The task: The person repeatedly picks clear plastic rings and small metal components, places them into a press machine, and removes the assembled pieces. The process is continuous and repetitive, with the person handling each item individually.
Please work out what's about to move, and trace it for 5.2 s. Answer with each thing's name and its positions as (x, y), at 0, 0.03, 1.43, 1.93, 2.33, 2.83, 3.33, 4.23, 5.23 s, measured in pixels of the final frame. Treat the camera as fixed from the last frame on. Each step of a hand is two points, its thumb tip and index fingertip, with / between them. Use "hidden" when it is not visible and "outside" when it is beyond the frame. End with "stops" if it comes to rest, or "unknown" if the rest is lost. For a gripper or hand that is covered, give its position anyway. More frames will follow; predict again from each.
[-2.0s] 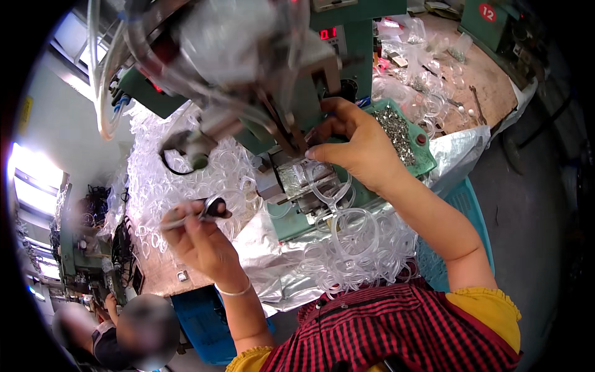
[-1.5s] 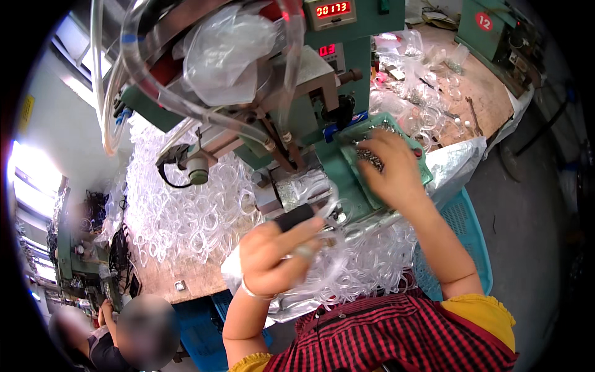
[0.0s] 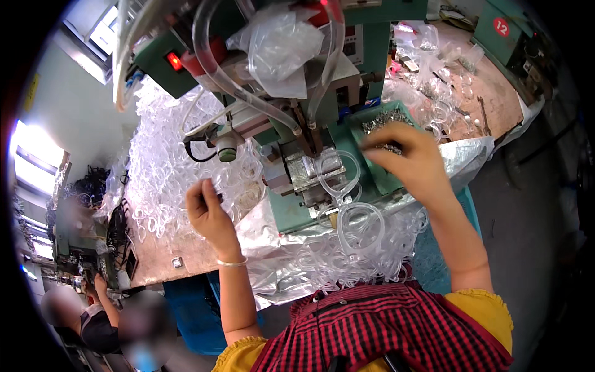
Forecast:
clear plastic double-ring frame: hidden hidden hidden hidden hidden (240, 206) (196, 143) (350, 200) (354, 201)
left hand: (207, 187)/(209, 187) (209, 185)/(212, 186) (338, 208)/(337, 217) (179, 207)/(175, 201) (215, 186)/(210, 182) (238, 206)/(237, 203) (192, 162)/(197, 142) (326, 218)/(339, 224) (191, 184)/(188, 180)
right hand: (377, 158)/(374, 144) (358, 151)/(355, 134) (375, 148)/(375, 138) (389, 124)/(387, 116) (425, 162)/(425, 155) (324, 149)/(327, 114) (319, 162)/(322, 113) (382, 131)/(378, 121) (391, 160)/(388, 150)

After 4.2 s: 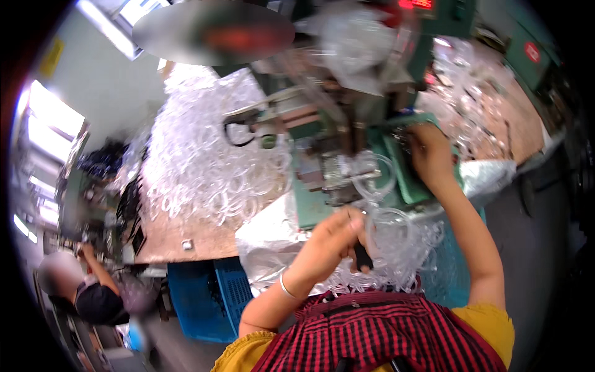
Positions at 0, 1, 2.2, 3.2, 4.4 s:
clear plastic double-ring frame: hidden (216, 167) (374, 202) (389, 199) hidden
left hand: (356, 218)/(366, 226) (219, 164)/(217, 160) (370, 213)/(373, 220) (223, 187)/(227, 182) (244, 133)/(245, 115)
right hand: (417, 141)/(414, 131) (426, 171)/(423, 160) (422, 156)/(425, 147) (428, 151)/(429, 145) (355, 149)/(363, 118)

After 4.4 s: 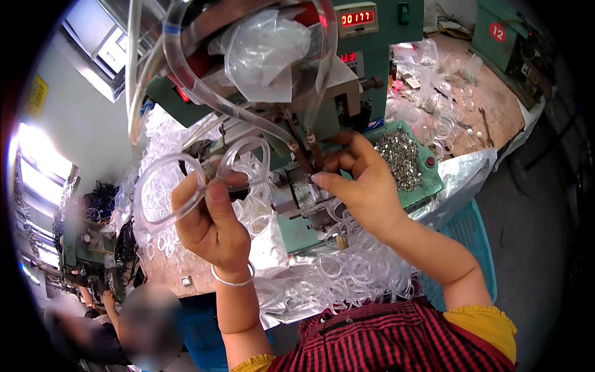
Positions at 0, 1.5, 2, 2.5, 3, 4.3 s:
clear plastic double-ring frame: (206, 179) (352, 222) (351, 222) (351, 222) (351, 222) hidden
left hand: (210, 182)/(209, 165) (338, 211)/(362, 225) outside (289, 359)/(302, 354) (249, 219)/(243, 213) (348, 242)/(344, 242)
right hand: (320, 176)/(325, 144) (402, 161)/(404, 156) (397, 162)/(396, 154) (399, 168)/(400, 159) (344, 174)/(344, 153) (383, 160)/(379, 152)

